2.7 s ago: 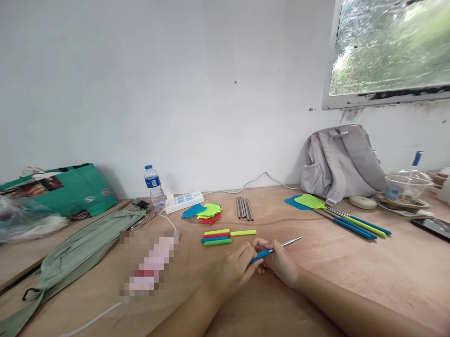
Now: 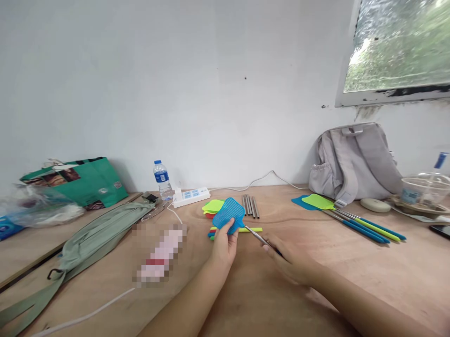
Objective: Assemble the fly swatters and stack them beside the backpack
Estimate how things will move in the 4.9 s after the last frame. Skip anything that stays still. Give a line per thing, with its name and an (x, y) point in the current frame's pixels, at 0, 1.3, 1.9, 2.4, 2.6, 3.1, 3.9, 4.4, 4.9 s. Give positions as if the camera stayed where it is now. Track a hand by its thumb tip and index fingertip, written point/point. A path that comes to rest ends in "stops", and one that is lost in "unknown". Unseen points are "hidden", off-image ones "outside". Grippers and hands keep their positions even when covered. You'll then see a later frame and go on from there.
blue-grip metal swatter handle: (267, 244) (271, 242) (274, 242) (276, 242) (266, 235) (277, 224) (285, 233) (284, 233) (355, 209)
blue mesh swatter head: (229, 215) (227, 214) (232, 211) (231, 209) (217, 204) (225, 214) (238, 241) (234, 238) (310, 192)
left hand: (231, 220)/(227, 218) (240, 220)/(235, 218) (248, 224)/(242, 224) (249, 222)/(243, 223) (235, 214)/(231, 214) (218, 208)/(217, 201) (245, 231)/(243, 221) (241, 228)/(239, 215) (212, 219)/(212, 220)
right hand: (266, 249)/(260, 245) (266, 243)/(260, 240) (266, 243)/(260, 244) (265, 250)/(262, 244) (270, 243)/(269, 245) (282, 232)/(288, 236) (291, 237)/(292, 242) (285, 240)/(285, 242) (350, 212)/(350, 211)

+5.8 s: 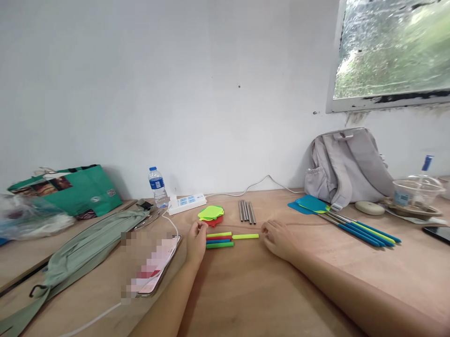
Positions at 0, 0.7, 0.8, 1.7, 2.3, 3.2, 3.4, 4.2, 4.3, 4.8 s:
yellow handle grip: (245, 237) (247, 237) (247, 237) (253, 249) (253, 248) (255, 255) (258, 257) (254, 254) (246, 251) (251, 262)
silver metal rod: (252, 213) (252, 213) (252, 214) (283, 240) (285, 244) (277, 250) (278, 252) (280, 249) (274, 248) (273, 256)
left hand: (207, 225)/(206, 230) (243, 245)/(248, 231) (245, 246)/(252, 233) (253, 252)/(253, 249) (251, 251)/(250, 250) (252, 259)/(255, 255) (258, 262)/(257, 259) (255, 258)/(259, 253) (242, 247)/(243, 239) (200, 226)/(207, 211)
right hand: (268, 236)/(263, 235) (259, 221)/(253, 221) (259, 220)/(253, 223) (273, 247)/(267, 248) (269, 247)/(264, 244) (273, 255)/(272, 249) (276, 252)/(273, 250) (267, 256)/(266, 249) (267, 257)/(264, 248) (270, 262)/(265, 250)

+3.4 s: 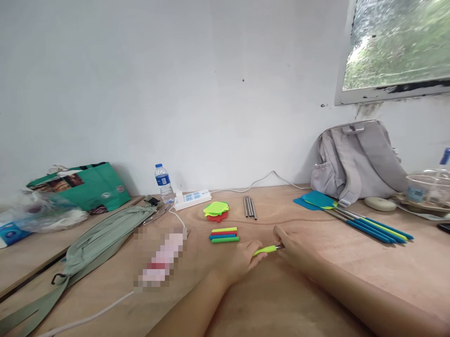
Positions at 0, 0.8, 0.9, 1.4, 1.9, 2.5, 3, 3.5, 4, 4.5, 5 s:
yellow handle grip: (264, 251) (262, 247) (254, 245) (256, 257) (260, 254) (335, 239) (333, 240) (329, 232) (325, 241) (329, 248) (328, 241)
silver metal rod: (283, 246) (285, 243) (279, 242) (278, 250) (281, 246) (287, 234) (286, 235) (290, 239) (288, 244) (288, 248) (285, 242)
yellow mesh swatter head: (217, 208) (217, 208) (217, 208) (217, 208) (218, 209) (243, 237) (244, 241) (249, 248) (248, 249) (248, 249) (244, 245)
left hand: (263, 256)/(261, 253) (260, 252)/(263, 247) (247, 241)/(248, 233) (205, 221)/(211, 207) (206, 213)/(209, 208) (235, 220)/(235, 219) (238, 223)/(237, 224) (256, 243)/(253, 231) (257, 244)/(254, 228) (256, 245)/(254, 231) (253, 242)/(250, 229)
right hand: (281, 247)/(278, 244) (271, 250)/(271, 243) (271, 251)/(269, 242) (275, 256)/(270, 244) (276, 253)/(274, 245) (294, 221)/(288, 233) (289, 230)/(289, 234) (290, 232)/(292, 236) (285, 236)/(285, 242) (284, 241)/(279, 243) (282, 236)/(278, 241)

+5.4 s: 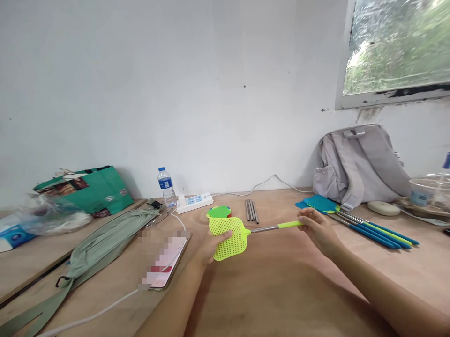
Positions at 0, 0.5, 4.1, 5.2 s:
yellow handle grip: (291, 224) (297, 244) (374, 229) (374, 229)
silver metal rod: (264, 229) (270, 243) (345, 215) (345, 215)
yellow mesh swatter head: (229, 237) (231, 243) (315, 202) (315, 202)
silver metal rod: (255, 212) (255, 212) (256, 211) (280, 253)
right hand: (299, 219)/(302, 216) (291, 250)/(296, 258) (264, 223)/(257, 222) (272, 279)/(264, 276)

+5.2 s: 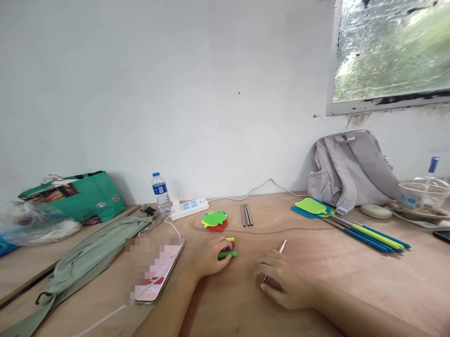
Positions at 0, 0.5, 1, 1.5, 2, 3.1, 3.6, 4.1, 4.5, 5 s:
green handle grip: (226, 256) (237, 264) (246, 255) (245, 260) (243, 259) (261, 267) (250, 264) (250, 264) (249, 263) (262, 237)
silver metal rod: (276, 260) (274, 257) (267, 253) (278, 253) (270, 257) (272, 265) hidden hidden hidden hidden
green mesh swatter head: (214, 218) (214, 218) (214, 218) (214, 218) (214, 218) (214, 218) (218, 218) (216, 216) (217, 218) (232, 221)
left hand: (230, 256)/(232, 253) (241, 265)/(243, 264) (246, 257)/(252, 253) (245, 265)/(245, 263) (249, 264)/(253, 258) (263, 275)/(265, 269) (216, 223)/(224, 216) (221, 229)/(228, 229) (218, 231)/(222, 232) (213, 214)/(210, 213)
right hand: (268, 287)/(260, 284) (269, 265)/(265, 266) (265, 255)/(263, 255) (268, 260)/(265, 257) (267, 262)/(267, 257) (267, 272)/(263, 265) (263, 270)/(257, 265) (263, 269)/(256, 263) (263, 268)/(257, 263) (271, 244)/(264, 237)

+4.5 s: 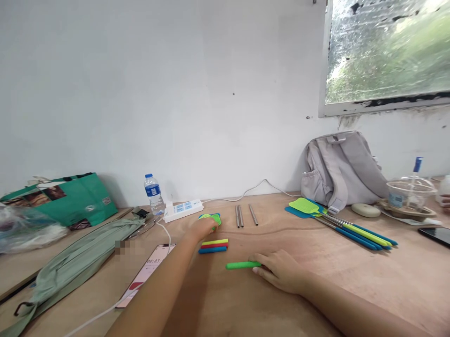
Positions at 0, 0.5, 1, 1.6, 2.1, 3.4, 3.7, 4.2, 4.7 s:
green handle grip: (243, 265) (256, 238) (299, 218) (290, 225) (287, 224) (287, 226) (288, 222) (298, 228) (300, 235)
silver metal rod: hidden hidden (272, 234) (262, 242) (262, 245) (265, 251) (265, 247) (272, 233) (279, 242)
green mesh swatter head: (210, 220) (225, 223) (234, 290) (230, 289) (229, 290) (230, 297) (231, 296) (235, 243) (241, 255)
left hand: (211, 233)/(216, 234) (205, 216)/(202, 215) (252, 267)/(247, 257) (248, 286)/(247, 268) (249, 287)/(248, 268) (252, 295)/(251, 277) (255, 289)/(253, 274) (231, 239)/(222, 225) (251, 257)/(253, 241)
right hand: (256, 270)/(250, 265) (264, 245)/(258, 238) (283, 223)/(284, 225) (280, 227)/(277, 228) (278, 230)/(277, 231) (275, 238)/(274, 240) (275, 235)/(274, 237) (300, 218)/(290, 226) (298, 229)/(295, 236)

